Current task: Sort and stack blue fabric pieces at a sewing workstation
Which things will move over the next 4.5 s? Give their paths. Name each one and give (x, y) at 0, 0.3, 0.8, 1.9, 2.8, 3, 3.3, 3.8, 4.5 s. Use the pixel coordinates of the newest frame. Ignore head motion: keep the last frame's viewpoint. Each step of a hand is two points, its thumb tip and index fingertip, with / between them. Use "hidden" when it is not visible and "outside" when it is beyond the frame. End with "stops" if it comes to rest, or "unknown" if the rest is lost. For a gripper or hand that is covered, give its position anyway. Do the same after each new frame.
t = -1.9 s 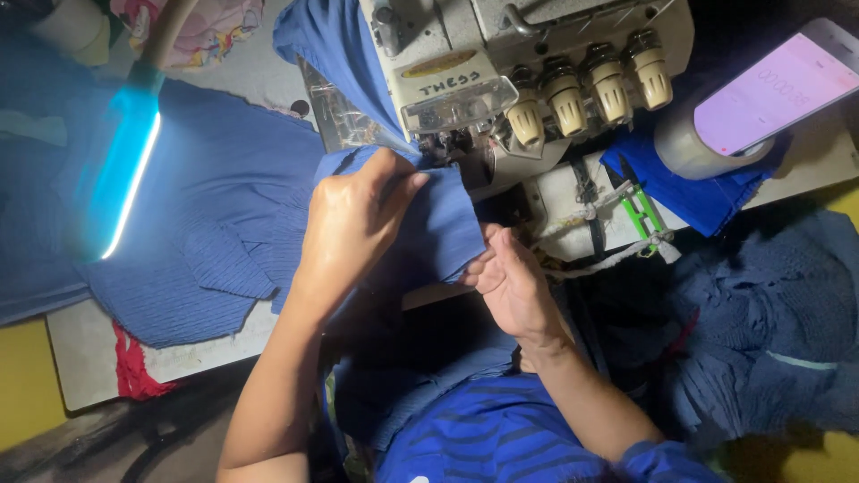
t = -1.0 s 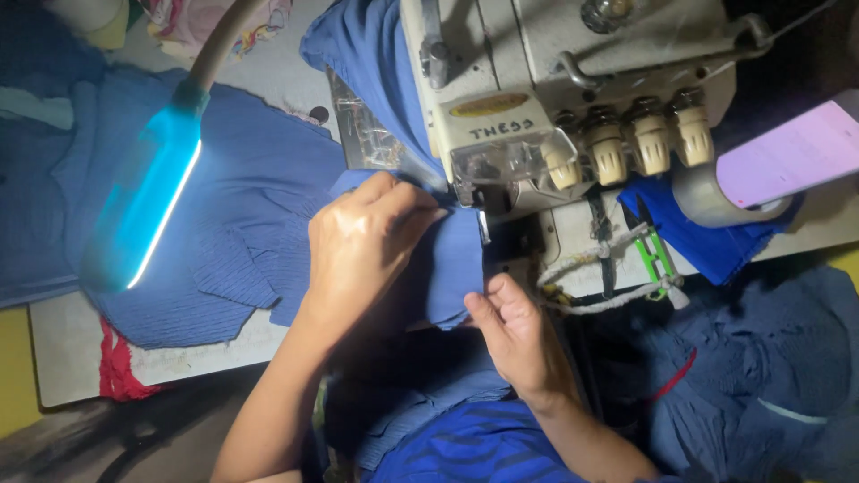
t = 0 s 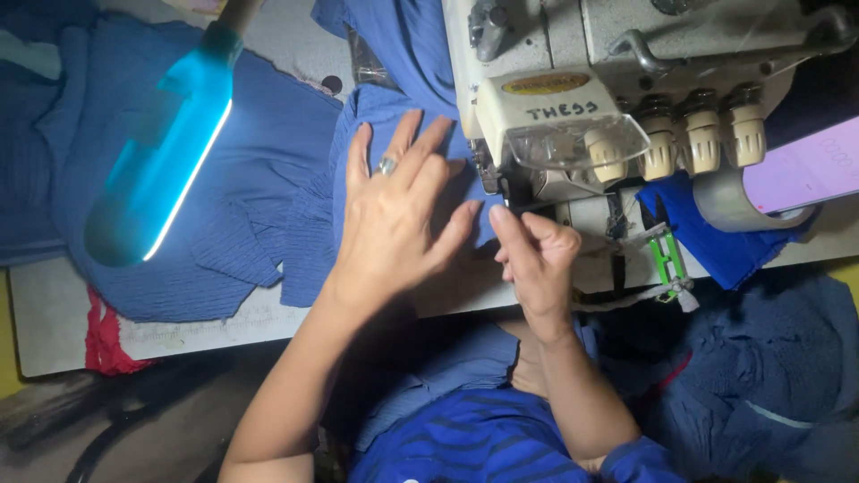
large blue crinkled fabric panel: (302, 215) (282, 195) (333, 33) hidden hidden hidden hidden hidden hidden
small blue fabric piece: (423, 188) (412, 164) (417, 64) (401, 62) stops
large blue crinkled fabric panel: (215, 174) (215, 174) (215, 174) (450, 246) (392, 223) (397, 221) (397, 221) (397, 221) (403, 232)
small blue fabric piece: (429, 369) (429, 369) (429, 369) (429, 369) (429, 369) (429, 369) (452, 364) (510, 407) (444, 286)
left hand: (471, 203)/(457, 170) (447, 190)/(398, 109) (314, 148)/(304, 65) (431, 193)/(423, 190) (273, 193)/(236, 173) (469, 387)/(464, 381) (488, 337)/(493, 324) (484, 399)/(478, 394) (468, 212)/(455, 204)
right hand: (497, 209)/(502, 258) (513, 239)/(510, 294) (495, 298)/(493, 337) (464, 280)/(467, 264) (459, 310)/(465, 304) (500, 338)/(498, 346) (529, 330)/(523, 324) (495, 285)/(530, 242) (555, 253)/(490, 251)

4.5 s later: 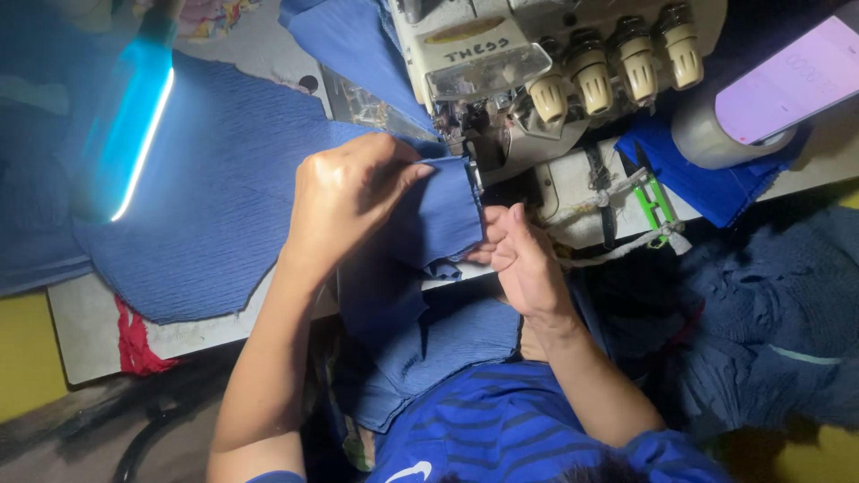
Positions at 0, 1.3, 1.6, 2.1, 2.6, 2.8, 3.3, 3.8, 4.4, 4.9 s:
large blue crinkled fabric panel: (383, 208) (368, 194) (350, 178) (331, 148) (291, 45) (277, 39) stops
small blue fabric piece: (409, 241) (423, 207) (394, 165) (361, 156) (348, 61) (351, 48) stops
large blue crinkled fabric panel: (195, 195) (195, 195) (195, 195) (195, 195) (195, 195) (195, 195) (195, 195) (110, 156) (315, 193) (343, 193)
left hand: (423, 171)/(410, 165) (424, 126)/(406, 125) (432, 178)/(416, 157) (401, 144)/(365, 79) (249, 77)/(232, 40) (291, 113)/(238, 101) (281, 180)/(277, 184) (50, 149)/(10, 139) (391, 209)/(417, 162) (432, 213)/(427, 173)
right hand: (518, 203)/(462, 212) (471, 232)/(477, 247) (464, 197)/(467, 226) (465, 179)/(472, 237) (463, 251)/(470, 290) (463, 267)/(469, 304) (412, 286)/(409, 297) (283, 264)/(275, 198) (343, 321)/(328, 291) (411, 386)/(402, 368)

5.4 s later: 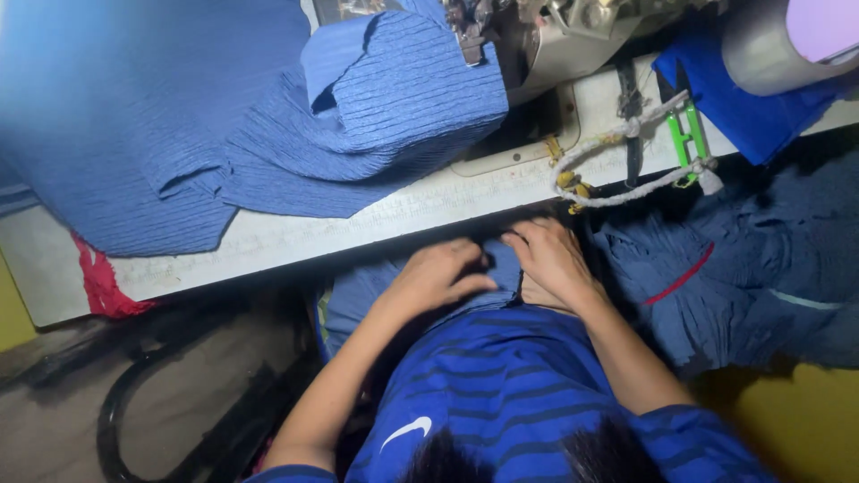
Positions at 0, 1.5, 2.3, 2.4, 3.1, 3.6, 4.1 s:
large blue crinkled fabric panel: (356, 127) (356, 127) (352, 121) (346, 126) (315, 126) (297, 94) (231, 90)
small blue fabric piece: (416, 288) (388, 304) (430, 143) (428, 148) (431, 145) (442, 104) (365, 56)
left hand: (491, 285)/(475, 266) (419, 283)/(414, 277) (445, 51)/(449, 42) (449, 54)/(451, 47) (442, 57)/(433, 55) (437, 42)/(438, 25) (434, 64)/(411, 8)
right hand: (505, 235)/(508, 234) (495, 214)/(517, 166) (540, 130)/(503, 148) (504, 151)/(495, 160) (462, 191)/(495, 184) (465, 164)/(474, 142) (456, 131)/(454, 95)

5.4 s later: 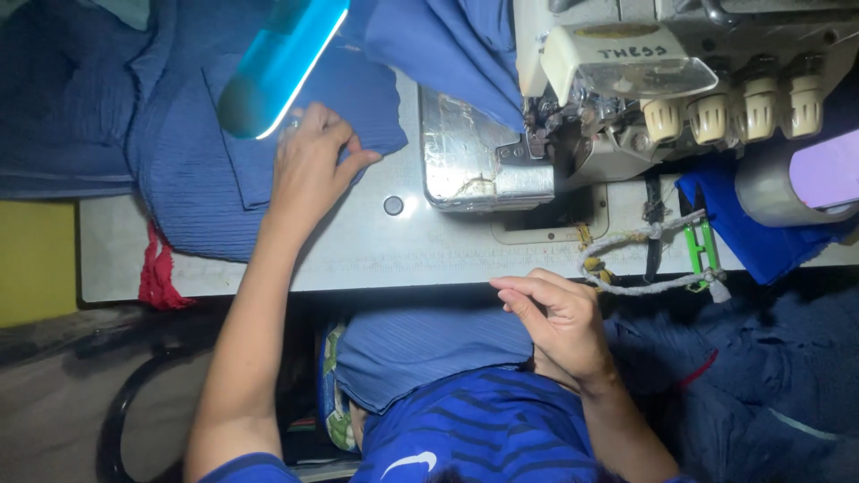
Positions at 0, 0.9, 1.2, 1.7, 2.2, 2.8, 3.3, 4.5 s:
large blue crinkled fabric panel: (255, 148) (447, 324) (483, 279) (438, 188) (431, 203) (431, 196) (431, 196) (442, 175)
small blue fabric piece: (429, 349) (429, 349) (429, 349) (429, 349) (429, 349) (429, 349) (491, 340) (491, 255)
left hand: (373, 157)/(351, 156) (444, 307)/(433, 295) (391, 302)/(411, 267) (402, 120)/(389, 65) (498, 211)/(521, 164) (521, 329)/(528, 309) (517, 316)/(518, 312) (553, 213)/(543, 205)
right hand: (501, 287)/(491, 282) (439, 339)/(448, 258) (568, 273)/(550, 250) (533, 188)/(557, 237) (502, 272)/(507, 283) (557, 313)/(553, 304) (518, 352)/(524, 312) (567, 235)/(546, 220)

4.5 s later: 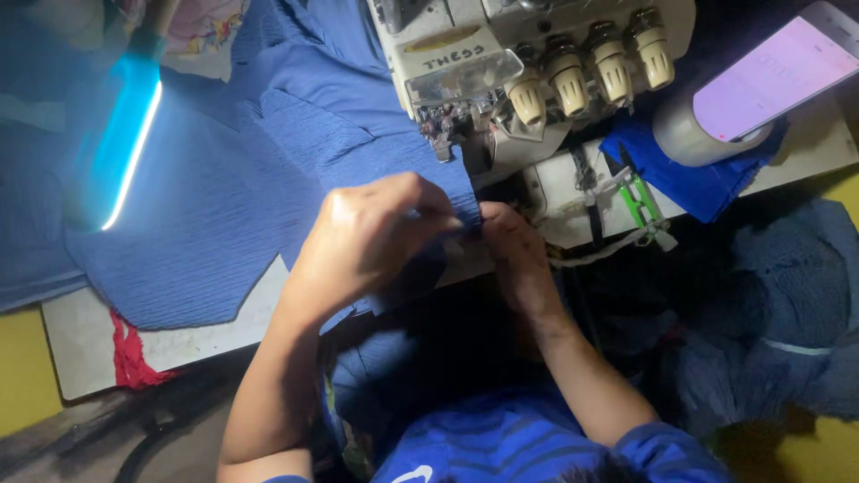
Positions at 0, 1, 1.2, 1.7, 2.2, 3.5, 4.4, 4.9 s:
large blue crinkled fabric panel: (369, 195) (350, 191) (345, 199) (336, 189) (315, 173) (261, 67) stops
small blue fabric piece: (416, 262) (423, 217) (422, 220) (407, 201) (380, 168) (343, 40) stops
large blue crinkled fabric panel: (181, 215) (181, 215) (181, 215) (181, 215) (181, 215) (181, 215) (259, 210) (386, 220)
left hand: (447, 212)/(434, 207) (422, 154)/(413, 151) (419, 166)/(409, 161) (422, 141)/(394, 132) (415, 170)/(398, 134) (291, 212)/(270, 211) (267, 213)/(276, 213) (382, 139)/(376, 125)
right hand: (489, 226)/(470, 215) (449, 243)/(458, 223) (449, 260)/(468, 220) (446, 230)/(450, 207) (439, 197)/(432, 170) (433, 289)/(419, 281) (350, 308)/(346, 228) (410, 229)/(415, 208)

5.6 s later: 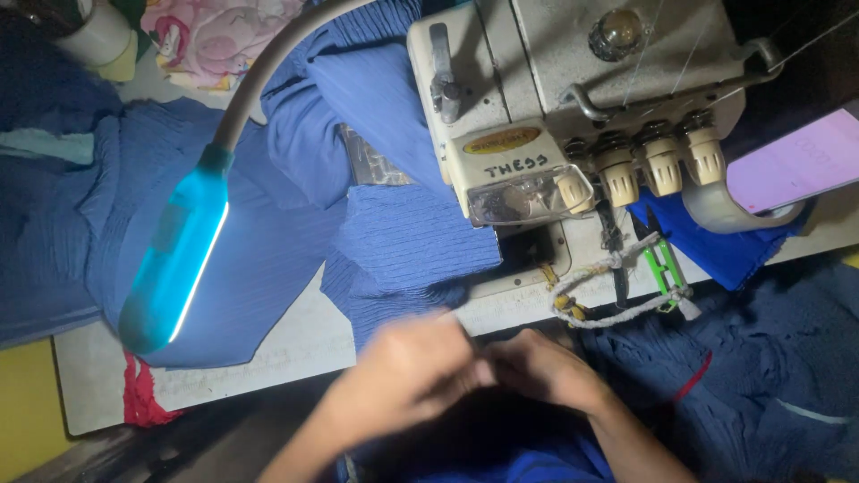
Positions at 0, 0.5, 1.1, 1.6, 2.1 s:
small blue fabric piece: (452, 413) (465, 407) (460, 403) (439, 417) outside
left hand: (475, 354)/(462, 356) (464, 390)/(461, 397) (464, 389)/(464, 384) (460, 367)/(456, 359) outside/(404, 475)
right hand: (482, 364)/(480, 366) (487, 409)/(469, 382) (487, 374)/(485, 373) (459, 405)/(461, 397) (486, 420)/(483, 410)

